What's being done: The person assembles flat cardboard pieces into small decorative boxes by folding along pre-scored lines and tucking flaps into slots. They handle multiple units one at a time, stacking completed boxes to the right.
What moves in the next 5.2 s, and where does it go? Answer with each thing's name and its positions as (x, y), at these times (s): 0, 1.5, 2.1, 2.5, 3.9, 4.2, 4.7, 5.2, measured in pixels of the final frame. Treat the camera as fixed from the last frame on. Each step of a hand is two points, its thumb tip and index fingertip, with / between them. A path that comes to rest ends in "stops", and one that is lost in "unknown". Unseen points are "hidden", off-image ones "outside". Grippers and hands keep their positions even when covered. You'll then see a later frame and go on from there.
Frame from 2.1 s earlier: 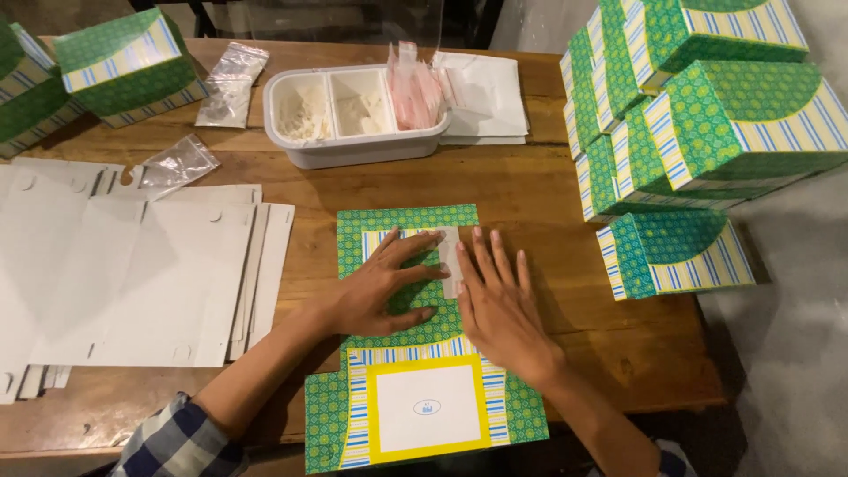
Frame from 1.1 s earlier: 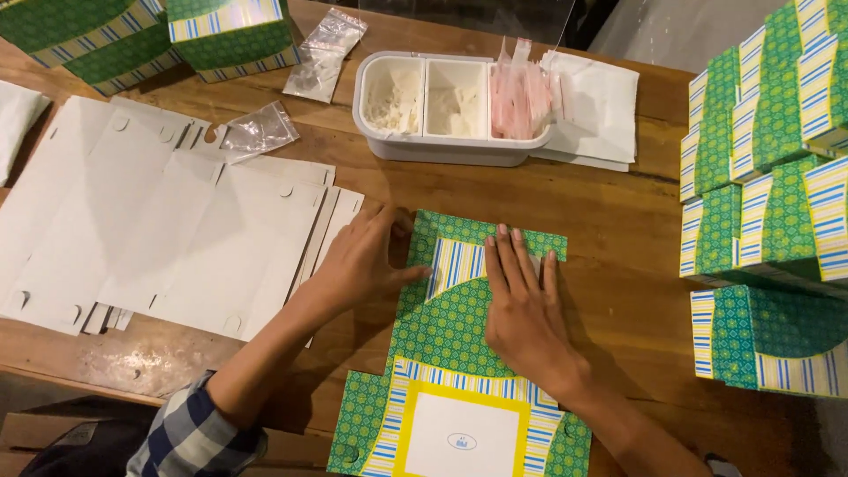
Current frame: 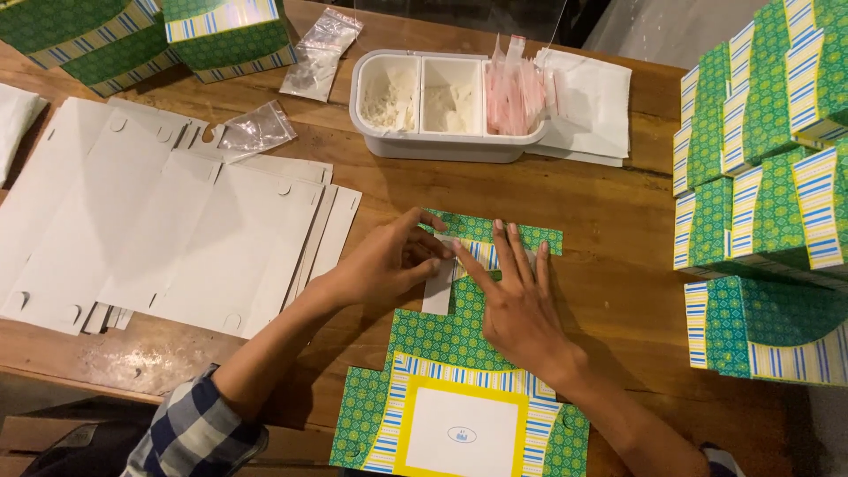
green patterned cardboard box blank: (470, 355) (475, 357) (474, 354) (474, 359) (475, 360) (473, 359) (475, 362) (477, 371)
left hand: (437, 268)/(445, 229) (425, 313)/(443, 217) (438, 245)/(440, 214) (437, 251)/(443, 215) (444, 260)/(444, 217) (438, 284)/(439, 221) (434, 323)/(442, 233) (442, 331)/(436, 261)
right hand: (504, 295)/(458, 243) (509, 295)/(457, 246) (474, 301)/(436, 275) (475, 301)/(436, 274) (473, 302)/(444, 280) (472, 304)/(444, 282) (478, 308)/(450, 287) (522, 297)/(526, 262)

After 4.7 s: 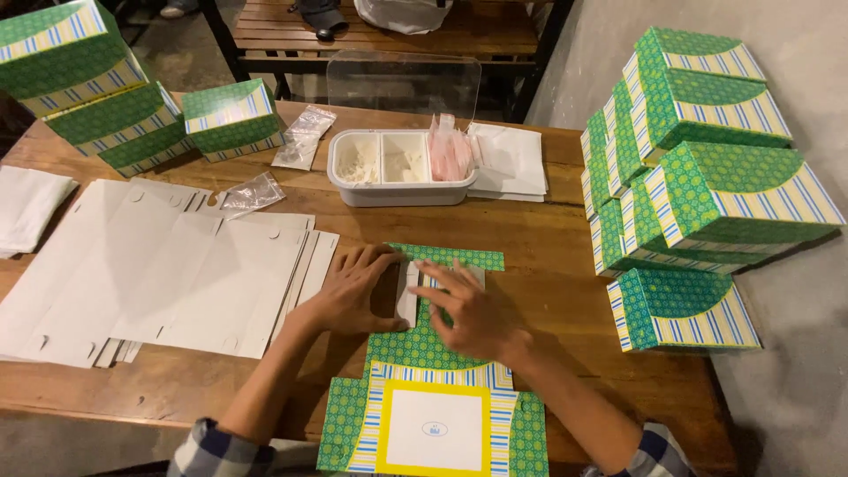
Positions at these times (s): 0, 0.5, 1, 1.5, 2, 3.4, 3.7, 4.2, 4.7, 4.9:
green patterned cardboard box blank: (439, 358) (441, 365) (439, 361) (440, 303) (468, 320) (401, 321) (406, 321) (411, 322) (428, 345) (427, 347)
left hand: (403, 332)/(405, 258) (409, 333)/(401, 277) (398, 325)/(396, 287) (366, 270)/(368, 235) (365, 363)/(384, 363) (394, 424)/(416, 378) (387, 431)/(417, 366) (471, 417)/(454, 339) (463, 454)/(466, 358) (470, 413)/(467, 349)
right hand: (434, 307)/(412, 293) (468, 295)/(470, 270) (495, 302)/(493, 273) (550, 234)/(557, 219) (570, 287)/(568, 269) (494, 356)/(483, 330) (513, 377)/(505, 351) (484, 337)/(488, 314) (496, 375)/(488, 353) (481, 381)/(471, 356)

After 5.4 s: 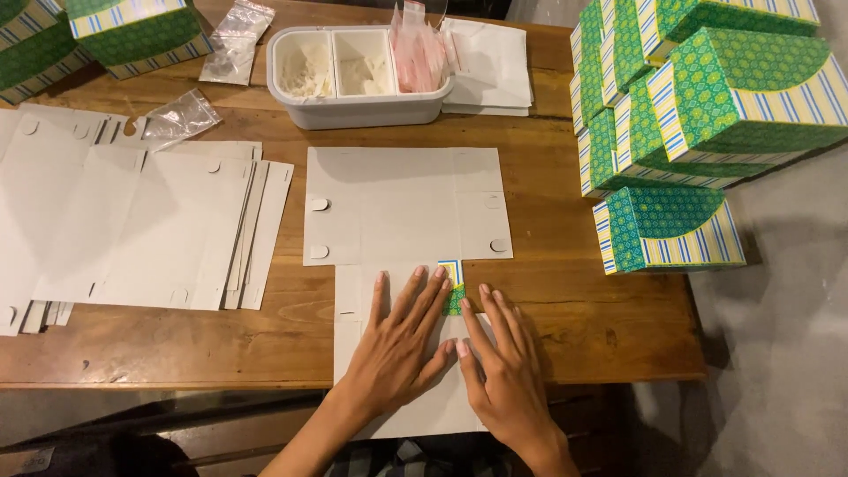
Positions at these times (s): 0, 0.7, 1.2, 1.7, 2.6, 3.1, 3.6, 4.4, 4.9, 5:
left hand: (457, 346)/(451, 282) (455, 344)/(452, 282) (457, 348)/(450, 283) (456, 346)/(451, 284) (379, 316)/(328, 271) (395, 339)/(369, 284) (375, 350)/(391, 302) (386, 350)/(371, 294) (387, 324)/(372, 265) (383, 315)/(372, 257)
right hand: (461, 346)/(461, 301) (451, 295)/(454, 250) (460, 343)/(461, 292) (453, 339)/(460, 289) (439, 342)/(449, 292) (436, 332)/(448, 283) (391, 326)/(388, 275) (389, 325)/(381, 276) stops

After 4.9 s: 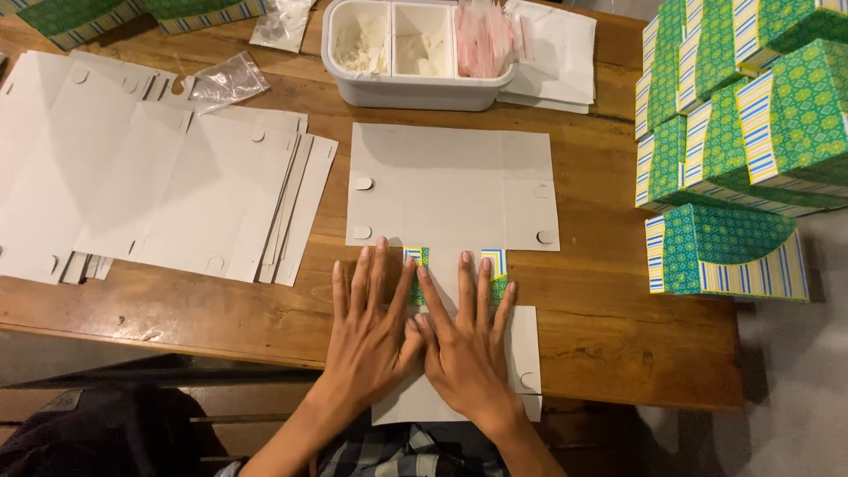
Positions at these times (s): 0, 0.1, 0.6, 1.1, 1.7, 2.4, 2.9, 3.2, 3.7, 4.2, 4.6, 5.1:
green patterned cardboard box blank: (453, 269) (451, 269) (453, 269) (454, 271) (454, 272) (455, 273) (457, 277) (464, 277) (459, 307) (449, 294) (437, 280) (437, 270)
left hand: (420, 320)/(413, 258) (417, 310)/(413, 250) (419, 310)/(412, 250) (422, 343)/(410, 280) (415, 309)/(411, 251) (417, 326)/(412, 267) (402, 293)/(399, 281) (398, 292)/(439, 269) (378, 308)/(389, 266) (346, 288)/(347, 277) (404, 270)/(404, 218) (481, 262)/(461, 233)
right hand: (418, 321)/(419, 271) (420, 320)/(419, 270) (418, 320)/(421, 268) (420, 318)/(422, 268) (424, 325)/(420, 270) (419, 320)/(423, 268) (467, 317)/(458, 279) (527, 307)/(487, 281) (557, 318)/(550, 307) (541, 271)/(548, 282) (498, 268)/(508, 272) (489, 249)/(498, 254)

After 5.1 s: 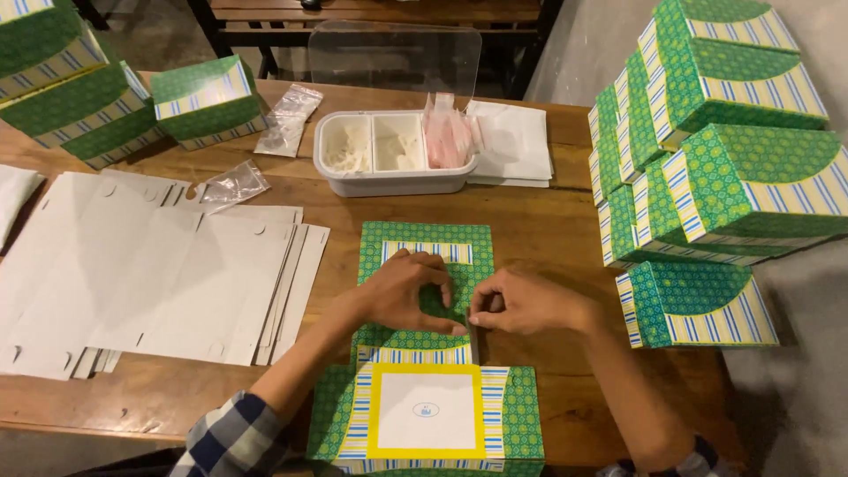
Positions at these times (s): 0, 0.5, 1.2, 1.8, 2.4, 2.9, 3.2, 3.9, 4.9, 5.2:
left hand: (463, 335)/(445, 307) (463, 337)/(443, 304) (458, 337)/(440, 305) (459, 338)/(441, 305) (402, 340)/(381, 290) (396, 378)/(358, 326) (413, 384)/(388, 328) (372, 319)/(372, 300) (375, 342)/(377, 297) (379, 364)/(382, 293)
right hand: (470, 321)/(480, 325) (471, 313)/(481, 264) (466, 326)/(474, 260) (458, 370)/(458, 251) (466, 331)/(452, 256) (461, 337)/(406, 307) (458, 339)/(402, 302) (464, 336)/(396, 319) stops

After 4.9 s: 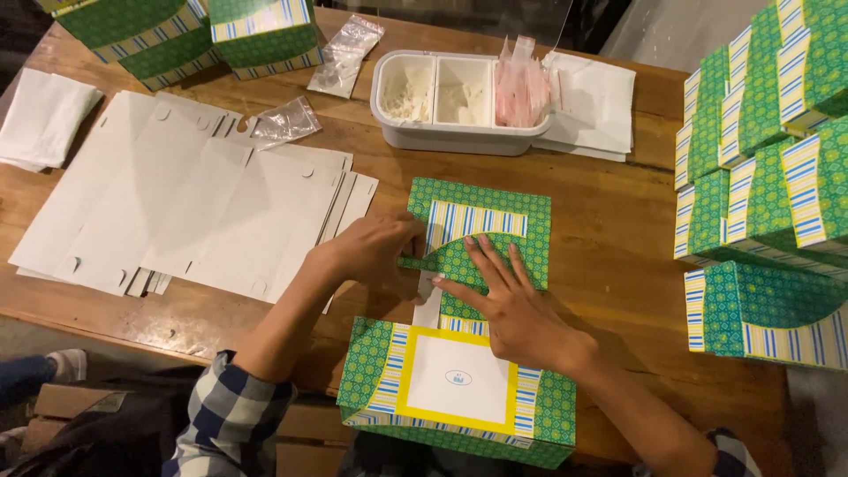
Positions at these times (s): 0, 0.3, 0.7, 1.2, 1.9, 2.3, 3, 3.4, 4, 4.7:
green patterned cardboard box blank: (466, 318) (467, 319) (466, 318) (469, 319) (466, 321) (468, 320) (473, 330) (470, 349) (467, 313) (462, 314)
left hand: (410, 302)/(416, 257) (411, 324)/(421, 253) (414, 283)/(418, 246) (411, 329)/(422, 252) (419, 292)/(423, 244) (415, 298)/(424, 248) (409, 311)/(418, 286) (405, 313)/(411, 268) (411, 328)/(407, 299) (437, 339)/(423, 306)
right hand: (503, 310)/(435, 282) (504, 310)/(435, 283) (507, 309)/(435, 282) (506, 312)/(435, 282) (506, 311)/(436, 284) (506, 310)/(435, 284) (551, 316)/(537, 316) (570, 321)/(567, 309) (527, 324)/(540, 354) (488, 340)/(505, 322)

